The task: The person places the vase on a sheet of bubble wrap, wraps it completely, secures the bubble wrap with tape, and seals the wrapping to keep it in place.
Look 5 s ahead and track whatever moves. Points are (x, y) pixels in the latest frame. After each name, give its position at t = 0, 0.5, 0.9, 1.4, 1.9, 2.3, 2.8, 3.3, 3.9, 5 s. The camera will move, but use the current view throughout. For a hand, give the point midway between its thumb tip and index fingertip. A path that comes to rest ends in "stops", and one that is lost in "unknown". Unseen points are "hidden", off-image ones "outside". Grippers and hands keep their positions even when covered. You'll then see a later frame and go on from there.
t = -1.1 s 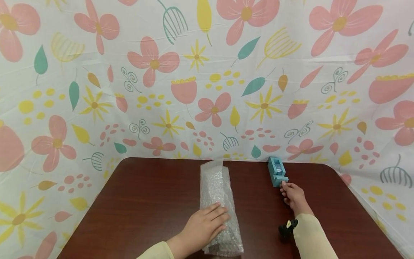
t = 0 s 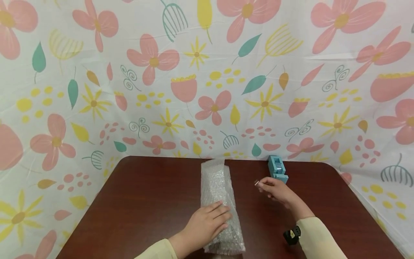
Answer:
piece of clear tape: (257, 183) (230, 181) (220, 185) (216, 189) (218, 191) (219, 191) hidden hidden hidden hidden
right hand: (265, 186) (237, 184) (227, 188) (227, 191) (231, 192) (235, 194) (232, 198) (232, 197) (235, 199) (236, 202)

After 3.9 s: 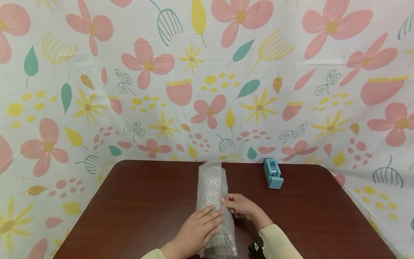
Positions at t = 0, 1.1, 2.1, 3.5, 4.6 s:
bubble-wrapped vase: (215, 209) (214, 210) (214, 209) (216, 197) (217, 193)
left hand: (230, 225) (229, 222) (221, 214) (222, 202) (224, 196)
right hand: (231, 202) (232, 205) (229, 212) (230, 200) (230, 195)

